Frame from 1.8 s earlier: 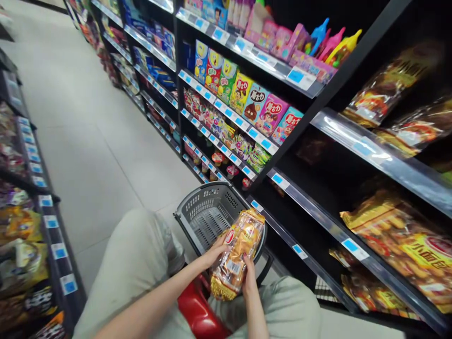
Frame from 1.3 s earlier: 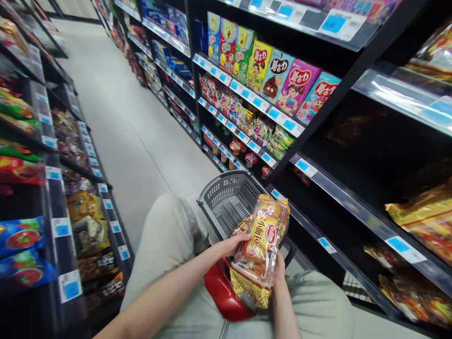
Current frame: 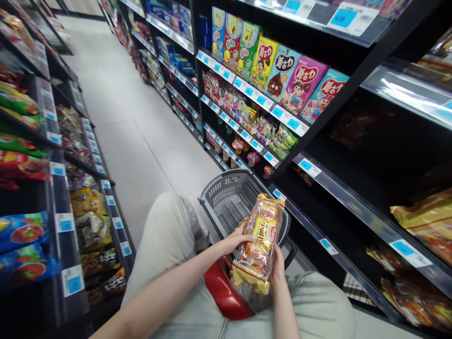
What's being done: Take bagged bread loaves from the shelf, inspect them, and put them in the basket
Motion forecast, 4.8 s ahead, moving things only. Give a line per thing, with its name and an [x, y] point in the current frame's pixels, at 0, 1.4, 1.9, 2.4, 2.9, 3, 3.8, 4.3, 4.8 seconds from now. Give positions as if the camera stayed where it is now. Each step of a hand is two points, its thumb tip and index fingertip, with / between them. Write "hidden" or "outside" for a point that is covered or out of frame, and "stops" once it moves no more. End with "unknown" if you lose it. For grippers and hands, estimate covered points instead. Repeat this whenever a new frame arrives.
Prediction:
left hand: [256, 239]/[255, 222] [254, 228]/[249, 224] [253, 228]/[248, 226] [255, 234]/[253, 222] [254, 239]/[257, 219] [255, 241]/[258, 220] [257, 243]/[258, 219] [258, 239]/[258, 221] [256, 233]/[258, 222]
right hand: [272, 242]/[264, 238] [265, 242]/[261, 235] [264, 242]/[259, 237] [266, 247]/[269, 234] [266, 249]/[272, 234] [267, 249]/[271, 236] [268, 248]/[270, 237] [269, 244]/[267, 237] [270, 243]/[266, 235]

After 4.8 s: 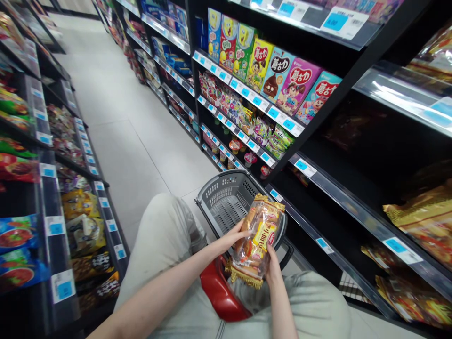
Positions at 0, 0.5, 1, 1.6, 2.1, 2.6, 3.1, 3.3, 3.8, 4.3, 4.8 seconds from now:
gold-edged bag of small bread loaves: [257, 241] [260, 242] [256, 242] [247, 238] [253, 240] [256, 241] [257, 241] [257, 239] [261, 249] stops
left hand: [253, 233]/[254, 222] [248, 226]/[253, 220] [245, 225]/[254, 232] [243, 221]/[250, 225] [251, 240]/[252, 217] [253, 246]/[252, 220] [249, 248]/[252, 217] [247, 248]/[253, 217] [248, 263]/[258, 230] [245, 255]/[254, 227] [256, 246]/[258, 244]
right hand: [266, 243]/[263, 235] [276, 245]/[267, 240] unknown

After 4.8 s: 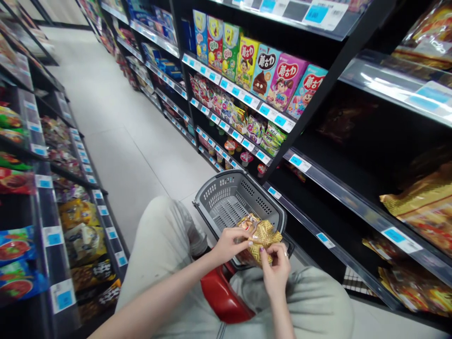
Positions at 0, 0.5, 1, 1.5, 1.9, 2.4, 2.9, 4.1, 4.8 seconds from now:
gold-edged bag of small bread loaves: [258, 245] [257, 243] [258, 242] [258, 241] [257, 241] [253, 239] [250, 246] [253, 268] [254, 271]
left hand: [252, 244]/[254, 242] [250, 238]/[251, 239] [250, 243]/[257, 243] [247, 235]/[251, 228] [248, 230]/[249, 233] [247, 225]/[243, 233] [243, 223]/[247, 220] [255, 250]/[251, 250] [244, 252]/[247, 243]
right hand: [265, 249]/[267, 256] [267, 247]/[271, 247] [270, 249]/[270, 249] [266, 244]/[265, 243] [273, 240]/[272, 240] [269, 246]/[269, 244] [268, 249]/[267, 249] [273, 253]/[272, 254] [279, 258]/[277, 258]

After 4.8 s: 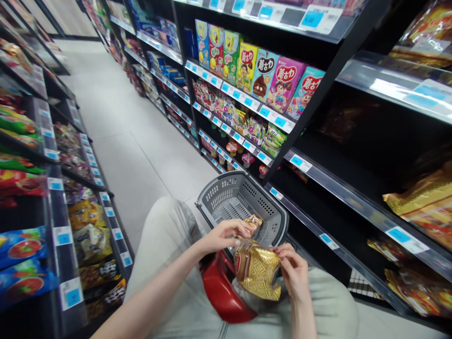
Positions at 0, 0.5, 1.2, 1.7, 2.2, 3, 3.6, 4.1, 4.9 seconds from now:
gold-edged bag of small bread loaves: [256, 268] [260, 265] [267, 260] [240, 248] [249, 229] [256, 232] [256, 232] [255, 232] [254, 224]
left hand: [245, 249]/[249, 241] [256, 271]/[258, 258] [261, 257]/[268, 257] unknown
right hand: [281, 256]/[279, 256] [281, 250]/[279, 250] [295, 247]/[289, 237] [267, 255]/[260, 248] [259, 249]/[261, 241] [260, 244]/[264, 235] [260, 242]/[263, 235] [260, 241]/[262, 236] [251, 245]/[270, 232]

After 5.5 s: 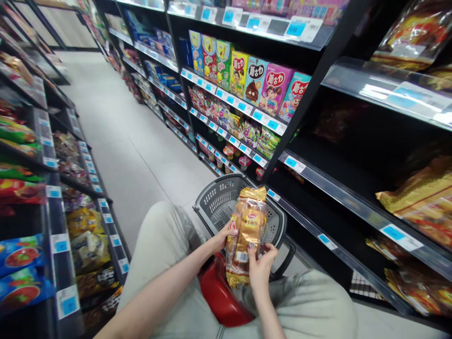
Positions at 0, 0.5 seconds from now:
right hand: [253, 247]/[263, 243] [248, 246]/[249, 244]

